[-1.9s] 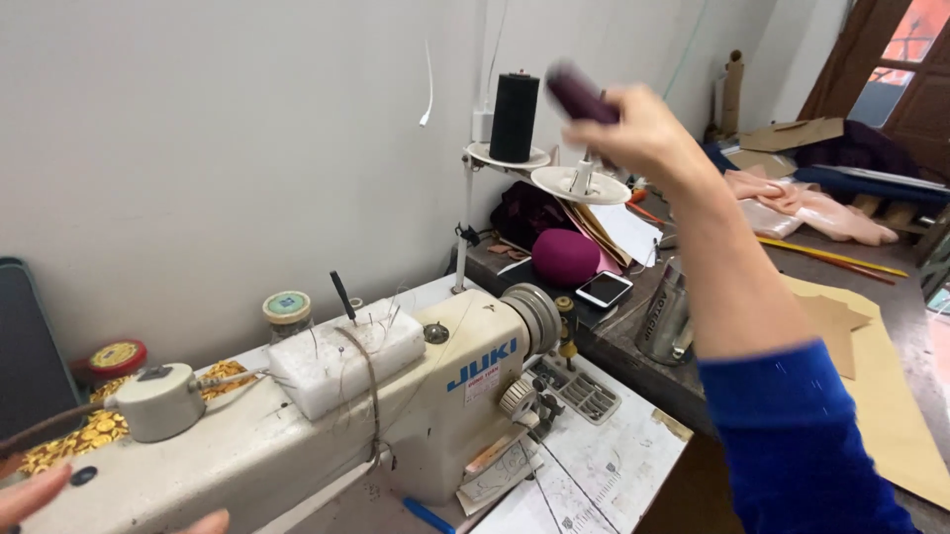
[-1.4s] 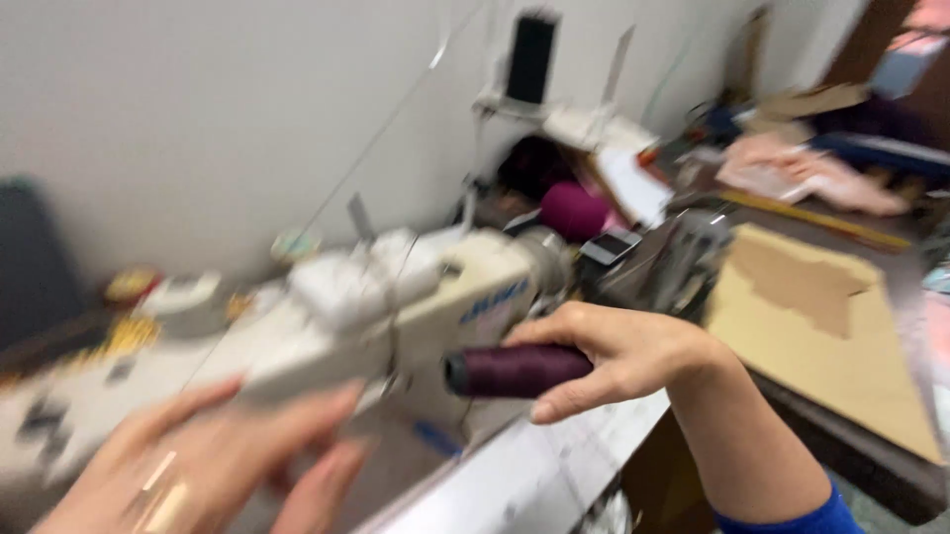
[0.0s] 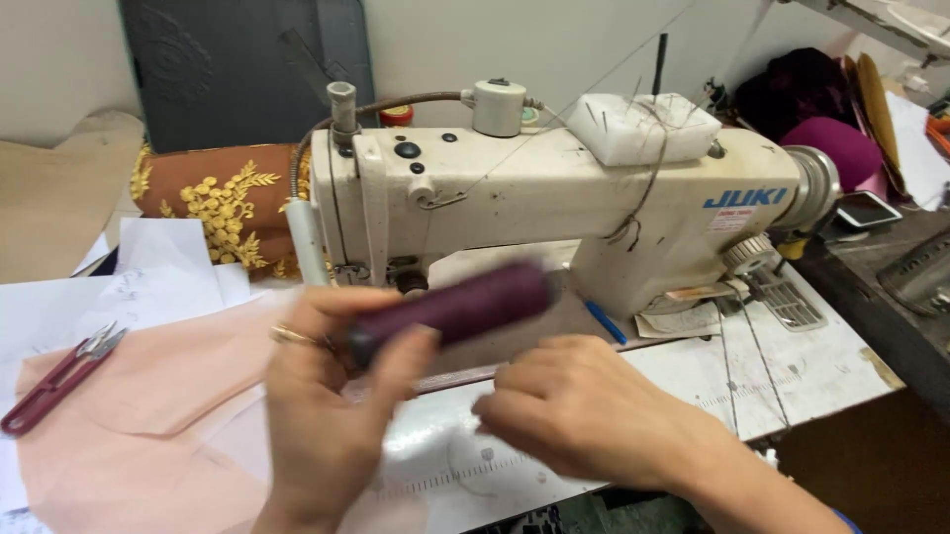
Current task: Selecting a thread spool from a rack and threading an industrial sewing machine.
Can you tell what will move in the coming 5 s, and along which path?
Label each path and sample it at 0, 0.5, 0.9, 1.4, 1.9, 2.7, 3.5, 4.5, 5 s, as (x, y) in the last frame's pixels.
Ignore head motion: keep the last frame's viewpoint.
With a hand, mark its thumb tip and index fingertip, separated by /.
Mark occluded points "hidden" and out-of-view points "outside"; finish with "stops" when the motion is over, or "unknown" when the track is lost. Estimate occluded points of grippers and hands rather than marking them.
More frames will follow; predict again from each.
maroon thread spool: (453, 311) (436, 312) (564, 232) (433, 462) (451, 448) (423, 355) (435, 299) (441, 386) (470, 383)
left hand: (420, 337)/(396, 311) (332, 336)/(384, 335) (545, 297)/(479, 259) (382, 379)/(403, 369) (379, 406)/(393, 395) (360, 380)/(355, 373) (396, 349)/(363, 335) (416, 375)/(389, 362) (367, 360)/(382, 359)
right hand: (479, 419)/(510, 413) (580, 253)/(576, 245) (553, 306)/(565, 306) (545, 317)/(536, 310) (489, 375)/(491, 371) (481, 388)/(481, 403) (458, 396)/(470, 399) (488, 387)/(484, 389) (500, 360)/(494, 351)

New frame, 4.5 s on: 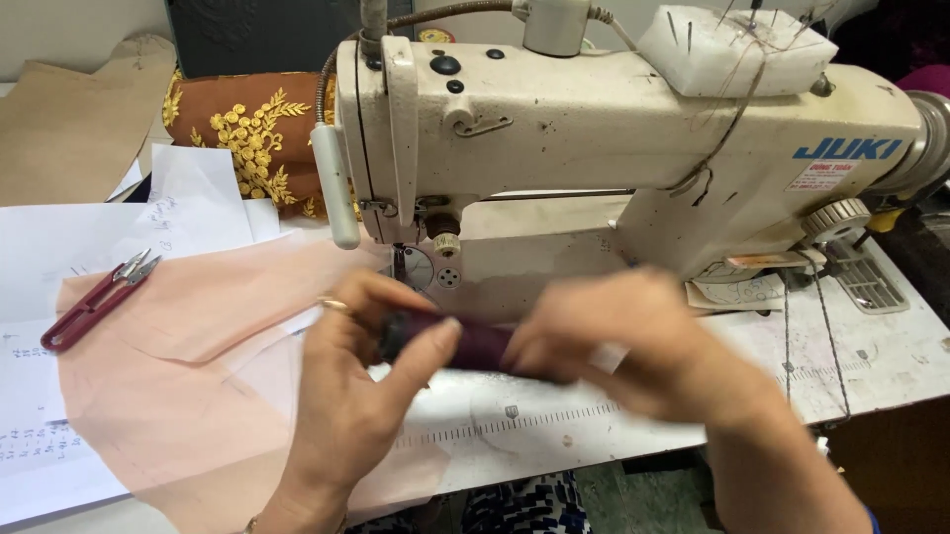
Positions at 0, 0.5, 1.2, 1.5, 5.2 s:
maroon thread spool: (475, 346) (507, 344) (510, 330) (501, 344) (520, 244)
left hand: (448, 331)/(420, 315) (396, 311)/(413, 311) (398, 299)/(417, 292) (451, 322)/(430, 310) unknown
right hand: (530, 352)/(524, 353) (542, 323)/(536, 312) (543, 313)/(533, 281) (537, 321)/(538, 323) (446, 323)/(466, 338)

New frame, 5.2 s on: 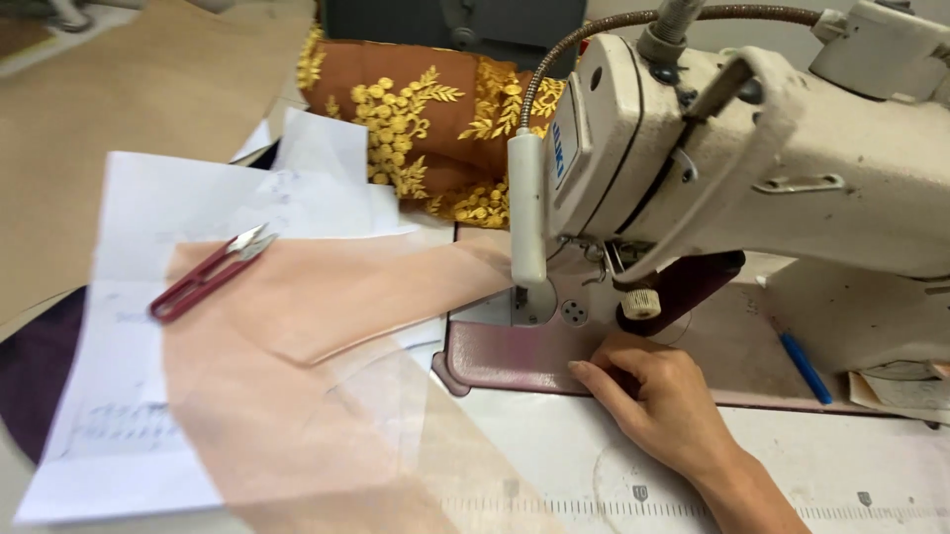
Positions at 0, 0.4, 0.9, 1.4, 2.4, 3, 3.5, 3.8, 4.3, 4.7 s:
small metal bobbin with dark thread: hidden (641, 483) (790, 444) (793, 433) (818, 370) (836, 411) (800, 475) (778, 457) (771, 495) (735, 448)
metal bobbin case: hidden (649, 490) (809, 453) (813, 441) (781, 484) (574, 375) (658, 413) (658, 413) (658, 413) hidden
right hand: (579, 369)/(594, 388) (709, 451)/(615, 441) (801, 438)/(716, 429) (790, 438)/(751, 446) (849, 376)/(805, 367) (862, 419)/(818, 408) (785, 455)/(738, 447) (759, 477)/(742, 501) (763, 437)/(741, 442) (713, 490)/(713, 498)

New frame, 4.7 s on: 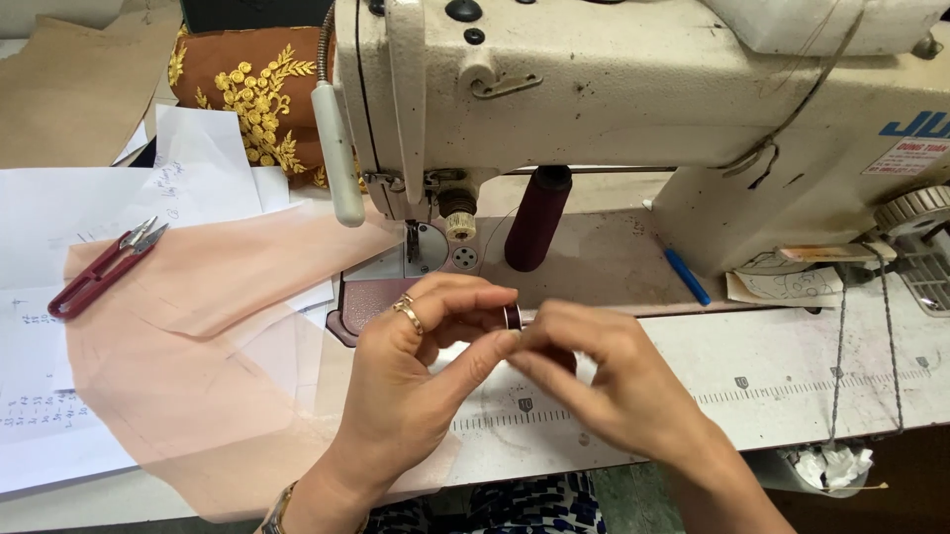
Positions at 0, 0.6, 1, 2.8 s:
small metal bobbin with dark thread: (512, 317) (517, 311) (536, 312) outside
left hand: (513, 341)/(515, 300) (518, 338)/(513, 291) (537, 340)/(535, 293) unknown
right hand: (513, 360)/(516, 367) (516, 363)/(529, 373) (535, 359)/(548, 370) outside

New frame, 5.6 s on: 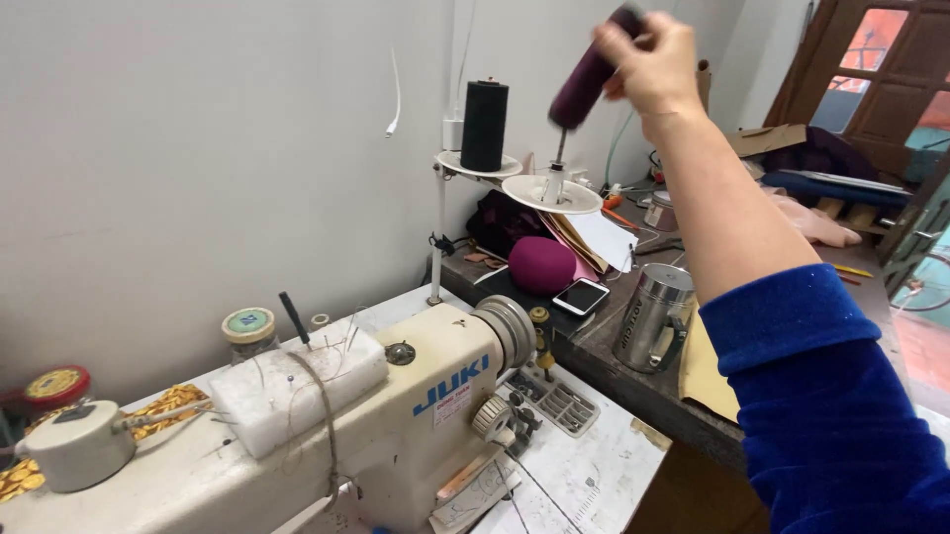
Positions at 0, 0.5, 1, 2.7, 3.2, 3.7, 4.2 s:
maroon thread spool: (594, 70) (558, 150) stops
large black thread spool: (484, 126) (484, 126) (484, 126) (484, 126) (484, 126) (484, 126) (474, 101)
right hand: (599, 29)/(611, 35) (554, 116)/(566, 123) (575, 133)/(580, 159) (533, 38)/(528, 77) outside outside/(551, 20) (577, 8)/(570, 33)

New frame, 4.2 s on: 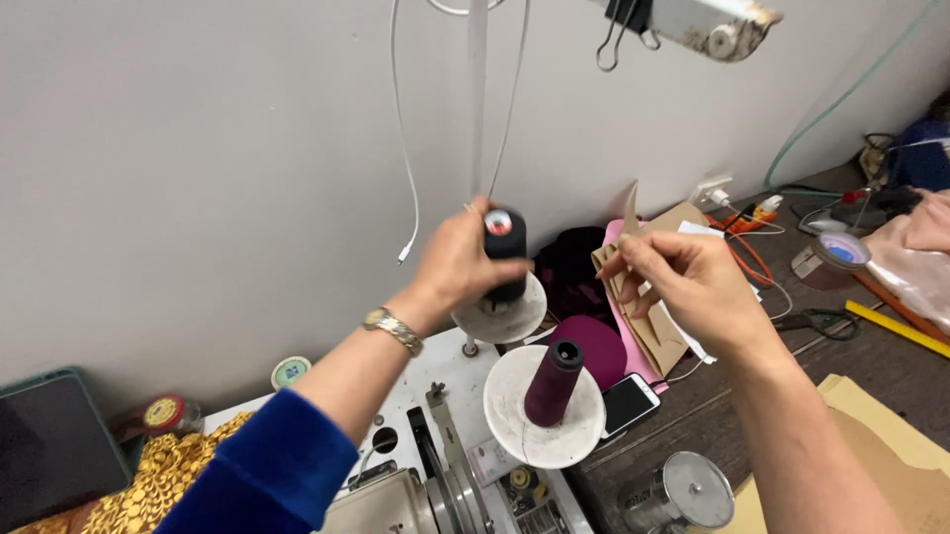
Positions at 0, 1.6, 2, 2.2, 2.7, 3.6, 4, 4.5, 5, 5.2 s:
large black thread spool: (505, 254) outside outside hidden hidden hidden hidden hidden hidden hidden
left hand: (528, 273)/(496, 216) outside unknown

